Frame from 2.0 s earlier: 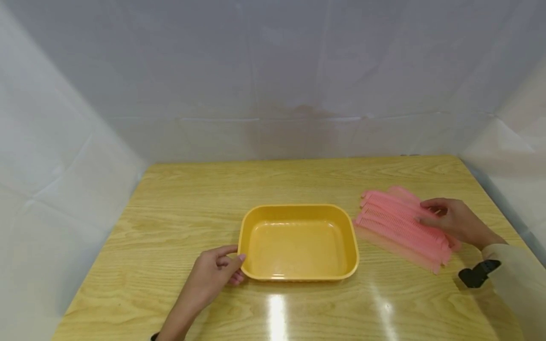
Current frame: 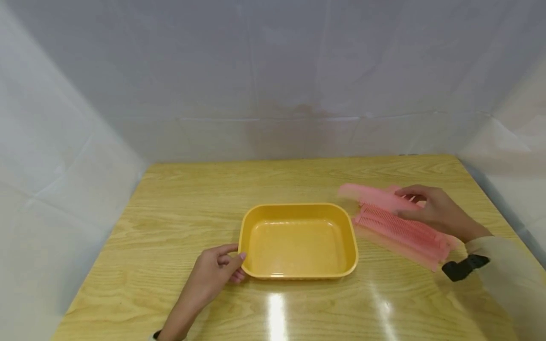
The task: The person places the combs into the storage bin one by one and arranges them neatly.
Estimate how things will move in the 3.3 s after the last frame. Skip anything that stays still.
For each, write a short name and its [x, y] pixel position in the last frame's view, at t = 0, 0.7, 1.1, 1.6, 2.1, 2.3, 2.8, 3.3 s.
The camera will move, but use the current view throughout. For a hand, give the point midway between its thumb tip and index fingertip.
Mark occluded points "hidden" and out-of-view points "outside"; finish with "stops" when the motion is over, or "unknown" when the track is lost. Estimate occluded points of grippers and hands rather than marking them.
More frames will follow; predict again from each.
pink plastic comb: [382, 201] [345, 203] [321, 213] [303, 226] [297, 236] [296, 239] [295, 243] [294, 245]
right hand: [382, 204] [349, 206] [326, 212] [308, 224] [300, 233] [298, 235] [295, 238] [294, 239]

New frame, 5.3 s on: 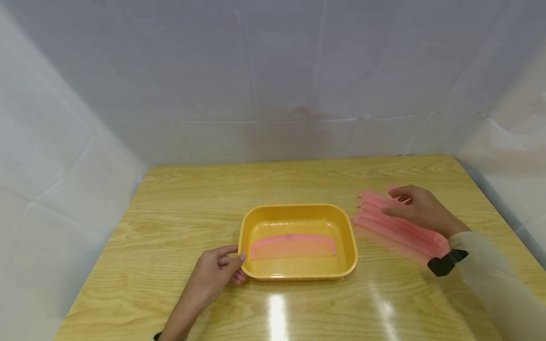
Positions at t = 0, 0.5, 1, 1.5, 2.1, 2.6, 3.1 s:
pink plastic comb: [401, 211] [401, 211] [401, 212] [400, 212] [395, 208] [388, 203] [374, 199]
right hand: [374, 200] [385, 206] [385, 207] [383, 207] [381, 205] [375, 201] [363, 200]

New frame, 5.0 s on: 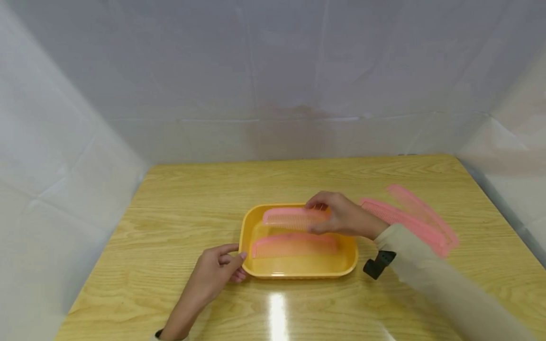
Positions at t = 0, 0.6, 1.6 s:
pink plastic comb: hidden [298, 233] [296, 244]

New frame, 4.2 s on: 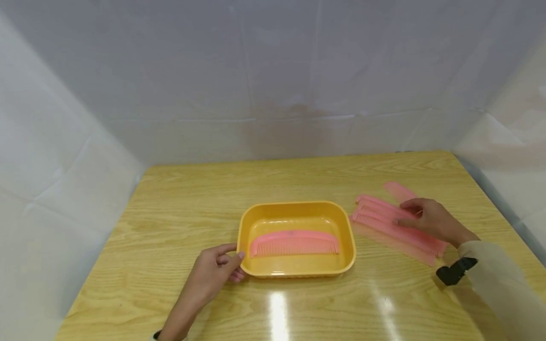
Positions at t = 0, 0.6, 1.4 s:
pink plastic comb: [399, 216] [399, 215] [387, 203]
right hand: [385, 213] [385, 212] [376, 204]

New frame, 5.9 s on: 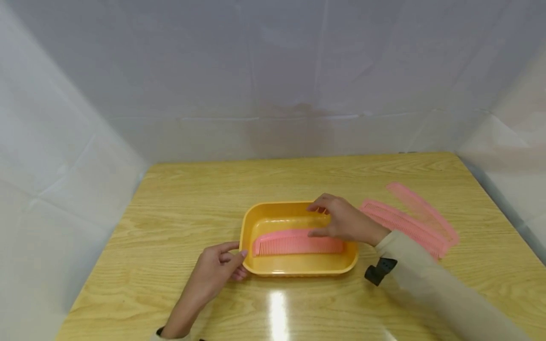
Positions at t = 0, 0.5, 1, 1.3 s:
right hand: [300, 222] [323, 207] [353, 200] [365, 201]

